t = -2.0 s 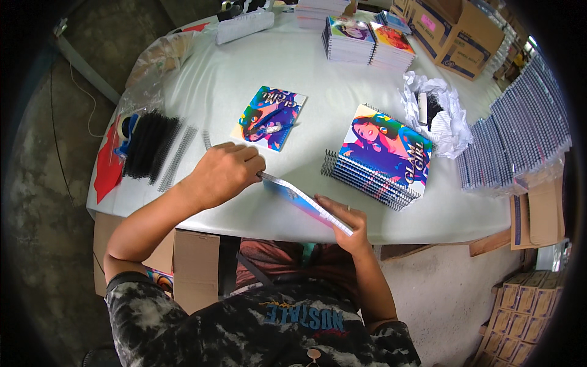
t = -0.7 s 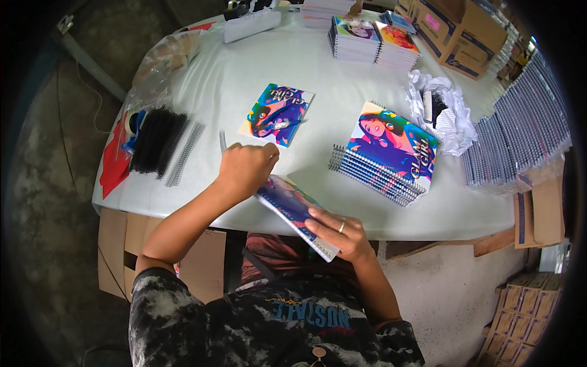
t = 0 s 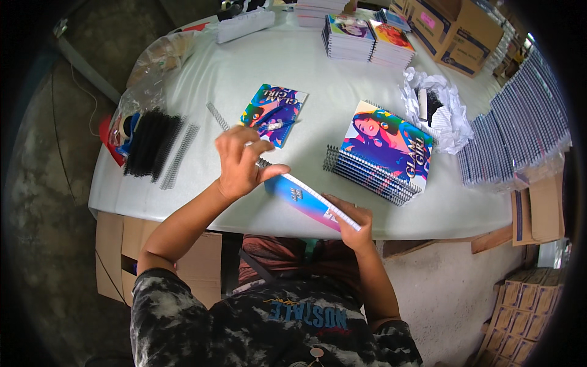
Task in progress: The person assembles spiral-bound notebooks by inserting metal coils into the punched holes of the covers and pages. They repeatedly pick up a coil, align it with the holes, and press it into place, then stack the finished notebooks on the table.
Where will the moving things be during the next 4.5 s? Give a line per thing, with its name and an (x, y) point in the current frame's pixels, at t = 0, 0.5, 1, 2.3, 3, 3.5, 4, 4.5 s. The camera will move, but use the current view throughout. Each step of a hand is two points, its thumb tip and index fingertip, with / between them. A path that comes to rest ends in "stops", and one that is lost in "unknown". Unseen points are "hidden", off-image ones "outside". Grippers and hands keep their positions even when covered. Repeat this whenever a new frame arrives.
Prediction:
Glam Girl notebook: (308, 202) (292, 219) (293, 212) (298, 208) (297, 205) (302, 220) (278, 189) (297, 174)
black spiral coil: (229, 131) (227, 149) (225, 166) (243, 177) (292, 182) (284, 182) (279, 183) (315, 176)
left hand: (287, 162)/(264, 140) (273, 214)/(242, 153) (278, 251)/(264, 205) (288, 259)/(281, 200) (319, 203)/(301, 165) (322, 215)/(298, 155) (297, 269)/(307, 222) (301, 253)/(292, 200)
right hand: (333, 210)/(328, 197) (308, 232)/(308, 217) (313, 228)/(314, 212) (299, 232)/(297, 217) (304, 219)/(309, 197) (298, 221)/(297, 201) (294, 217)/(297, 194) (276, 259)/(298, 198)

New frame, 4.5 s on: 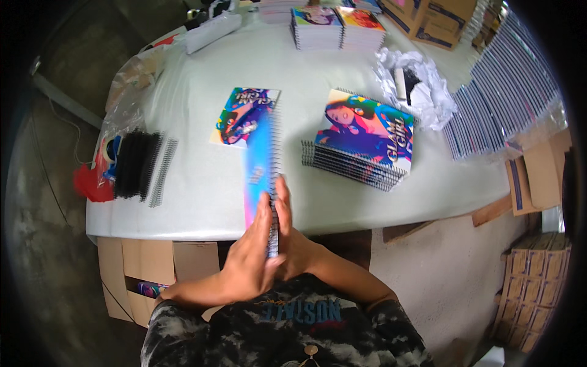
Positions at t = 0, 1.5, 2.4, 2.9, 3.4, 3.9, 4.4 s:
Glam Girl notebook: (262, 179) (372, 129) (362, 124) stops
black spiral coil: (274, 179) (380, 100) (370, 94) stops
Glam Girl notebook: (241, 117) (241, 117) (241, 117) (241, 117) (253, 124) (226, 177) (216, 202)
blue-handled pliers: (244, 122) (244, 122) (242, 128) (279, 167) (276, 173) (282, 177) (265, 154)
left hand: (282, 255)/(264, 205) (327, 104)/(321, 103) (246, 157)/(249, 132) (274, 167)/(284, 157) (252, 114)/(228, 101) (224, 174)/(213, 146) (213, 205)/(204, 177)
right hand: (258, 265)/(267, 202) (418, 158)/(412, 142) (344, 191)/(360, 176) (300, 196)/(302, 176) (298, 196)/(294, 192) (306, 194)/(304, 189) (282, 173)/(285, 156)

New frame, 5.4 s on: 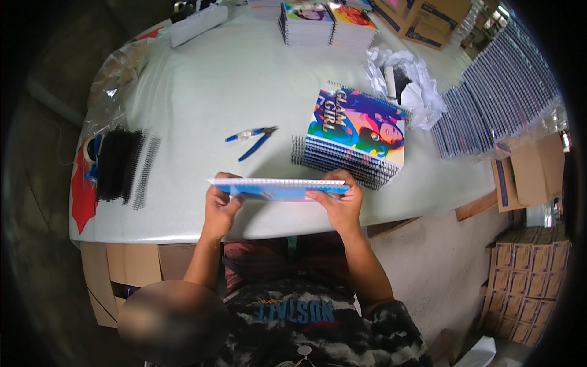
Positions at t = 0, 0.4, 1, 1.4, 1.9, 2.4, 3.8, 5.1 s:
Glam Girl notebook: (278, 189) (277, 185) (282, 177) (284, 177) (290, 176) (290, 178) (290, 188) (267, 220)
black spiral coil: hidden hidden (141, 163) (141, 160) (166, 171) (202, 187) (236, 157) (177, 191)
left hand: (243, 196)/(239, 185) (247, 191)/(246, 180) (135, 182)/(133, 183) (127, 157)/(129, 150) (226, 152)/(229, 163) (223, 134)/(228, 161) (230, 169)/(235, 150) (244, 212)/(189, 157)
right hand: (308, 193)/(322, 181) (303, 187)/(309, 172) (313, 184)/(309, 165) (316, 188)/(313, 170) (321, 183)/(320, 167) (319, 186)/(317, 173) (318, 199)/(311, 185) (287, 233)/(282, 217)

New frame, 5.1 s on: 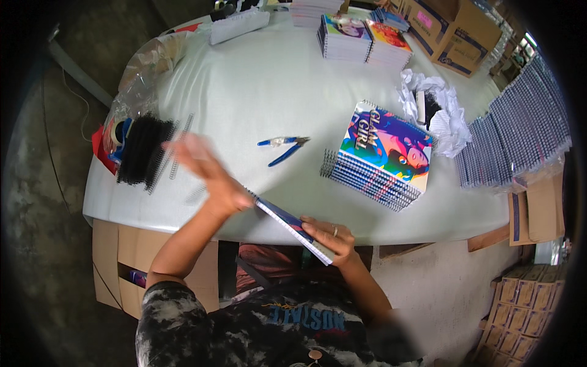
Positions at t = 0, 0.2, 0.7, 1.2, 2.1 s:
Glam Girl notebook: (292, 227) (293, 219) (302, 223) (292, 228) (270, 198)
black spiral coil: (206, 186) (206, 177) (234, 171) (278, 224) (261, 193)
left hand: (269, 216)/(224, 155) (272, 243)/(242, 187) (284, 261)/(283, 213) (281, 237)/(245, 172) (305, 269)/(308, 237)
right hand: (307, 242)/(306, 225) (313, 237)/(312, 219) (310, 236)/(312, 218) (299, 239)/(298, 222) (292, 241)/(294, 214)

